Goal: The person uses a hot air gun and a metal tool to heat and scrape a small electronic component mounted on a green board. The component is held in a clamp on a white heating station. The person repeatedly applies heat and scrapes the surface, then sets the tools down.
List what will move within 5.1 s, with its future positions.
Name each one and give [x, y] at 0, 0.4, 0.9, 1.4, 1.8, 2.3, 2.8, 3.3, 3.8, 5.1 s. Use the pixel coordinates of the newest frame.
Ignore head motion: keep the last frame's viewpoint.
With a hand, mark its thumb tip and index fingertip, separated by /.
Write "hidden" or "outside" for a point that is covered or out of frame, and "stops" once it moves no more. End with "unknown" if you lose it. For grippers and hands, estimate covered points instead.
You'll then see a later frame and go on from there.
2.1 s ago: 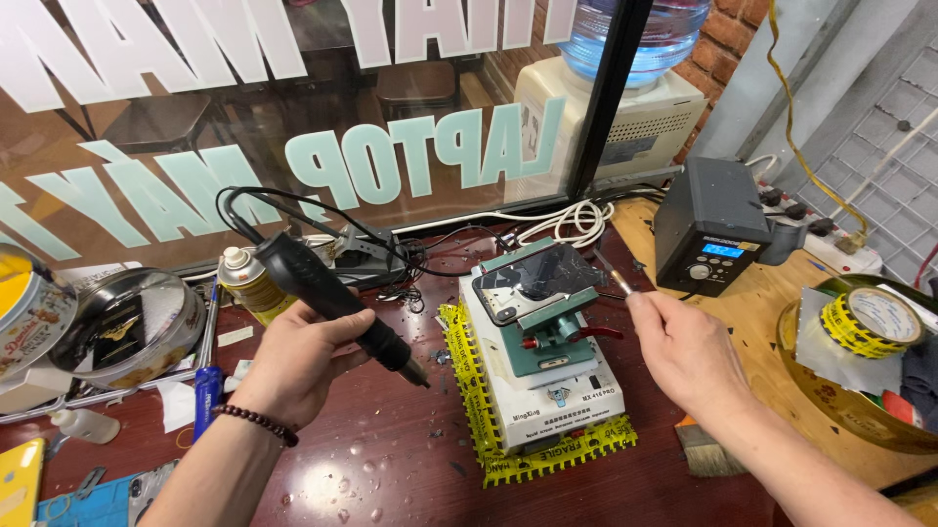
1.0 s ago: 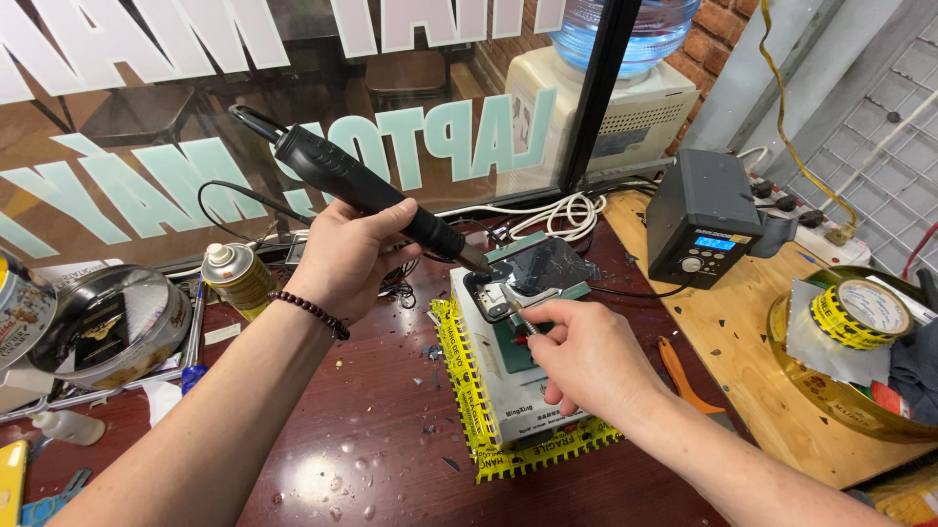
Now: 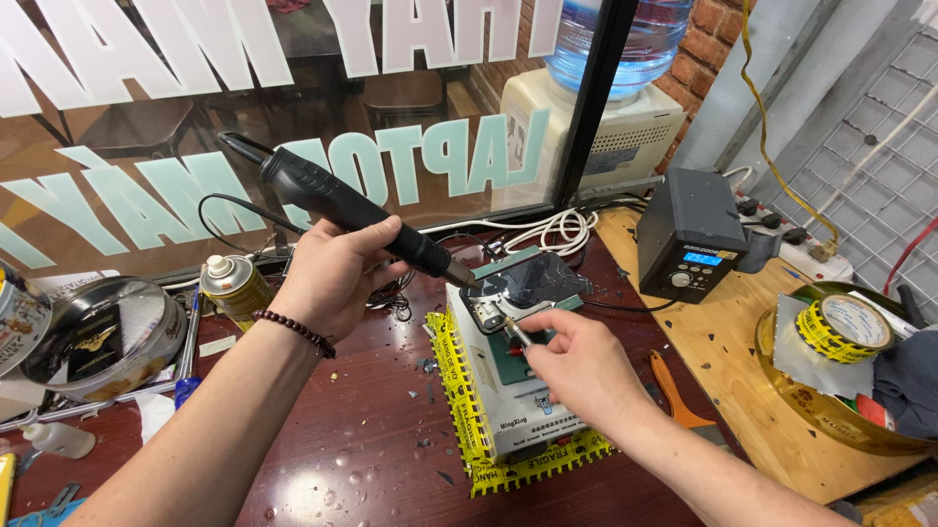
black hot air gun: [356, 212] [334, 213] [343, 220] [385, 203] [388, 203] [391, 206] [364, 205] [354, 208] [355, 213] [329, 227]
left hand: [391, 221]/[381, 222] [367, 225]/[360, 223] [379, 230]/[370, 231] [417, 215]/[407, 213] [420, 215]/[411, 213] [422, 217]/[412, 215] [399, 218]/[390, 216] [388, 220]/[381, 219] [390, 224]/[380, 221] [364, 236]/[355, 231]
right hand: [531, 353]/[520, 332] [520, 356]/[514, 328] [517, 351]/[510, 323] [526, 340]/[520, 314] [536, 333]/[525, 312] [536, 338]/[522, 313] [520, 341]/[512, 313] [515, 342]/[506, 319] [523, 346]/[514, 323] [521, 349]/[514, 330]

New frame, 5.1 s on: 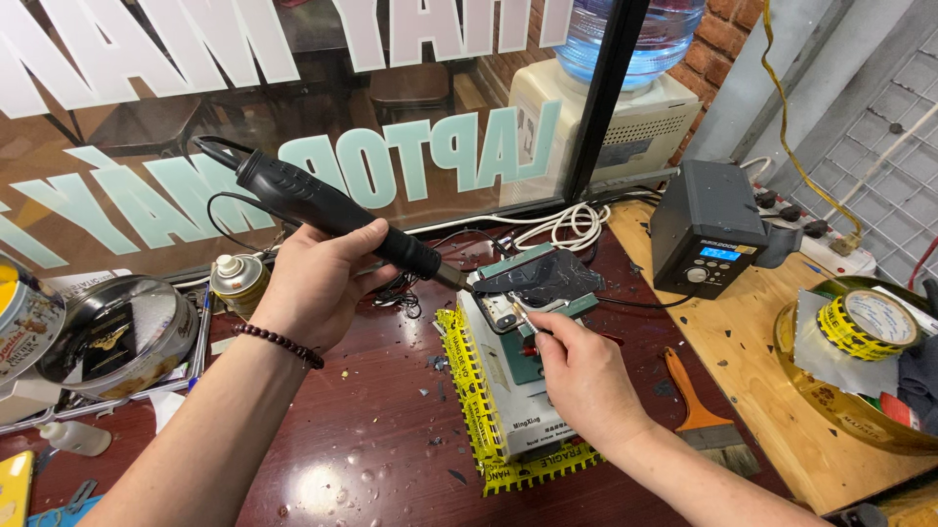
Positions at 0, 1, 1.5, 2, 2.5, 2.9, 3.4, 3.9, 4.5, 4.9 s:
black hot air gun: [340, 217] [334, 222] [329, 241] [296, 277] [313, 231] [363, 198] [356, 203] [342, 216] [304, 243] [294, 255]
thin metal scraping tool: [526, 316] [547, 278] [537, 329] [515, 331] [514, 331] [523, 315] [518, 312] [518, 320] stops
left hand: [376, 226]/[366, 221] [366, 232]/[358, 229] [360, 249]/[356, 246] [326, 284]/[319, 280] [346, 239]/[337, 237] [393, 205]/[384, 202] [389, 210]/[380, 207] [375, 222]/[369, 218] [339, 249]/[331, 242] [326, 261]/[321, 253]
right hand: [540, 341]/[532, 322] [557, 299]/[553, 288] [554, 354]/[544, 343] [519, 355]/[515, 333] [510, 349]/[508, 328] [530, 332]/[532, 325] [525, 329]/[530, 326] [527, 332]/[529, 338] stops

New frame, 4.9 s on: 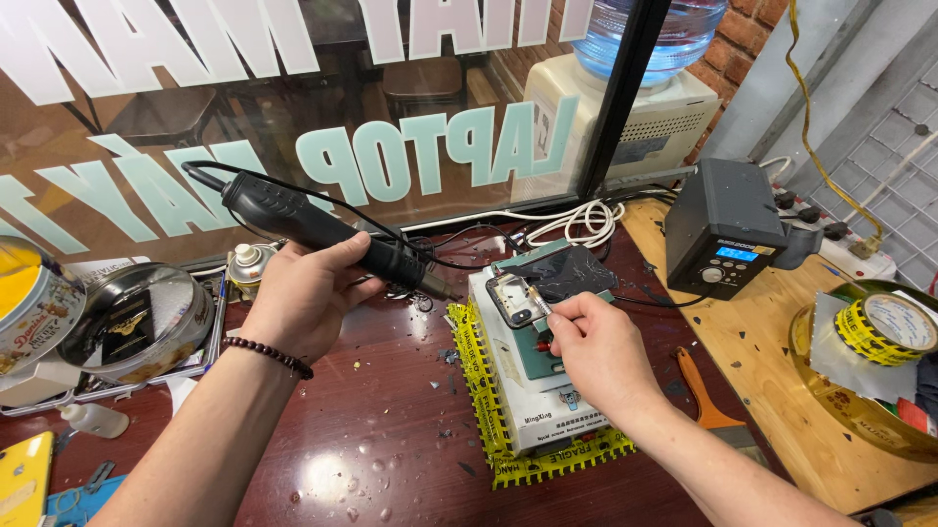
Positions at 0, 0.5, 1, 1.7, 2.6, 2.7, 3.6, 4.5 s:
black hot air gun: [327, 231] [337, 230] [336, 232] [334, 224] [417, 190] [405, 188] [343, 242] [348, 242]
thin metal scraping tool: [542, 305] [542, 304] [567, 311] [568, 311] [566, 300] [569, 300] [547, 315] [540, 325]
left hand: [358, 238]/[352, 230] [368, 234]/[361, 229] [363, 238]/[357, 231] [365, 230]/[355, 223] [443, 193]/[433, 193] [432, 191]/[422, 189] [370, 245]/[370, 239] [374, 243]/[375, 236]
right hand: [553, 320]/[552, 325] [553, 319]/[548, 325] [580, 334]/[585, 327] [582, 335]/[585, 329] [576, 324]/[574, 326] [578, 322]/[576, 322] [569, 337]/[568, 331] [556, 343]/[558, 337]

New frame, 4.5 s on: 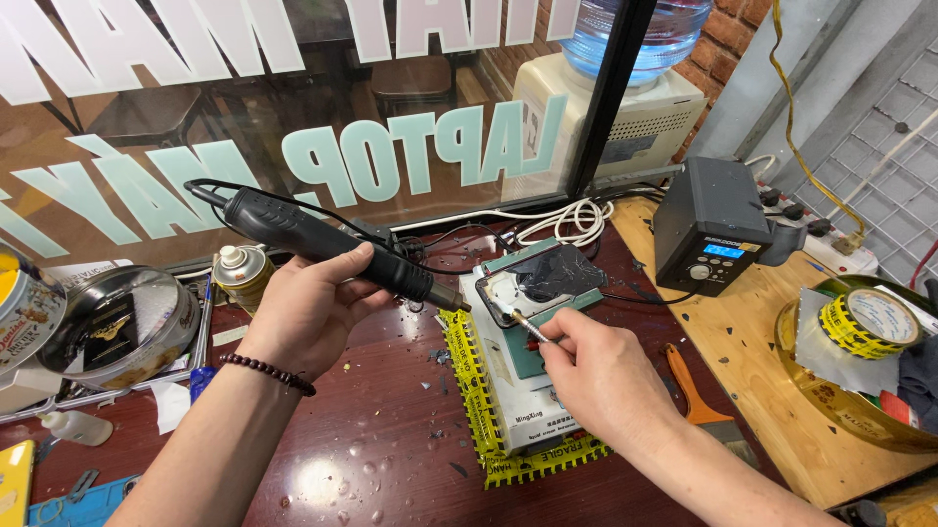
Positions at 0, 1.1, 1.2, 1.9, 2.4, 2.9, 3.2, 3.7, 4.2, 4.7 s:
black hot air gun: [334, 247] [345, 239] [345, 240] [320, 258] [323, 257] [334, 256] [348, 254] [308, 292] [310, 278] [373, 222]
thin metal scraping tool: [529, 328] [511, 318] [512, 320] [511, 314] [523, 310] [528, 337] [526, 341] [514, 328] [550, 338] [549, 323]
left hand: [361, 248]/[362, 241] [371, 244]/[364, 236] [372, 244]/[363, 237] [348, 260]/[348, 254] [352, 258]/[350, 251] [360, 261]/[360, 255] [374, 258]/[367, 251] [333, 293]/[327, 286] [338, 283]/[334, 276] [403, 227]/[395, 223]
right hand: [545, 347]/[546, 340] [524, 335]/[522, 330] [522, 338]/[523, 336] [525, 331]/[525, 326] [534, 328]/[535, 322] [546, 359]/[547, 351] [551, 366]/[549, 360] [524, 348]/[526, 347] [565, 358]/[569, 347] [569, 344]/[572, 339]

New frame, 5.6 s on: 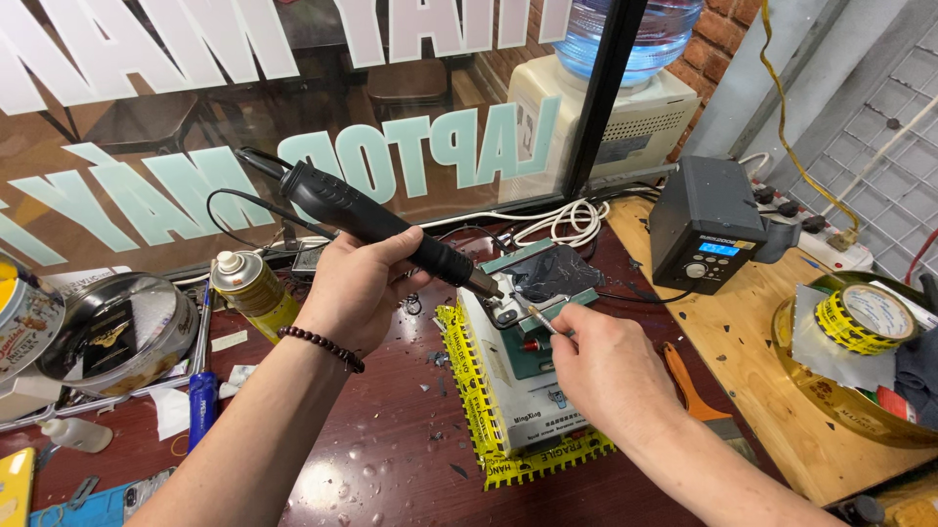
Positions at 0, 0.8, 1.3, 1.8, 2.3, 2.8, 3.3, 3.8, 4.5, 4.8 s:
black hot air gun: [381, 225] [338, 242] [324, 257] [281, 306] [300, 298] [291, 305] [359, 287] [389, 286] [360, 288] [353, 271]
thin metal scraping tool: [541, 319] [519, 324] [515, 301] [489, 292] [500, 286] [523, 275] [596, 344] [668, 326] [611, 257] [557, 213]
left hand: [411, 233]/[401, 229] [370, 247]/[361, 241] [353, 262]/[350, 254] [306, 309]/[299, 306] [328, 301]/[323, 294] [319, 307]/[314, 303] [375, 291]/[378, 288] [412, 292]/[408, 288] [382, 295]/[376, 291] [376, 277]/[371, 273]
right hand: [556, 337]/[555, 332] [536, 340]/[534, 334] [533, 319]/[527, 305] [517, 305]/[499, 296] [517, 295]/[510, 281] [554, 298]/[550, 281] [617, 366]/[611, 346] [644, 350]/[649, 351] [613, 277]/[611, 280] [565, 226]/[564, 234]

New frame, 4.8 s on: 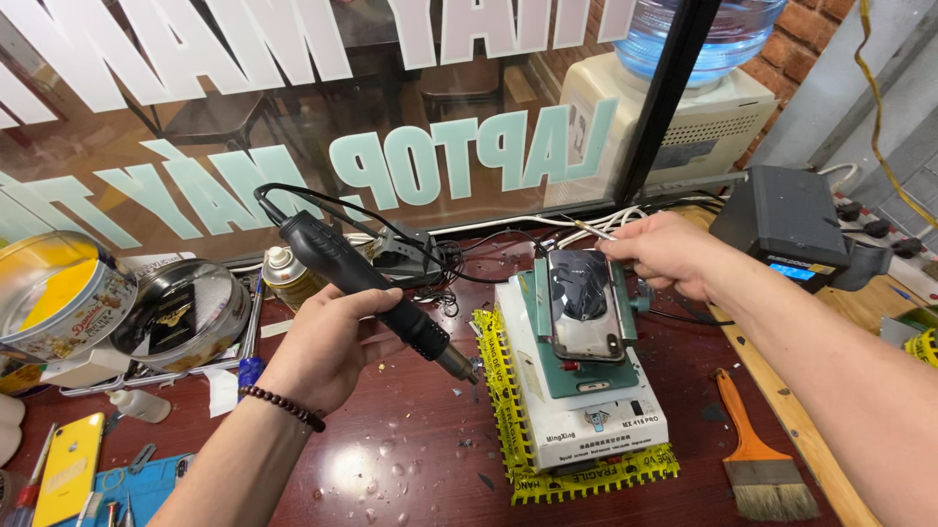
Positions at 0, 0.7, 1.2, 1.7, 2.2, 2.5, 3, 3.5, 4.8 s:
black hot air gun: [368, 287] [394, 263] [390, 294] [418, 272] [445, 267] [447, 261] [462, 252] [444, 253] [453, 253]
thin metal scraping tool: [595, 231] [646, 317] [684, 376] [615, 397] [636, 396] [628, 381] [628, 373] [628, 358] [630, 373]
left hand: [391, 295]/[387, 289] [417, 269]/[409, 268] [414, 297]/[406, 297] [451, 282]/[445, 280] [482, 283]/[474, 280] [485, 277]/[475, 273] [497, 267]/[487, 265] [478, 268]/[468, 264] [485, 263]/[475, 260]
right hand: [603, 247]/[602, 255] [638, 346]/[629, 338] [669, 402]/[658, 382] [651, 426]/[647, 406] [660, 415]/[656, 402] [660, 400]/[653, 382] [656, 392]/[651, 379] [660, 384]/[655, 365] [661, 393]/[652, 374]

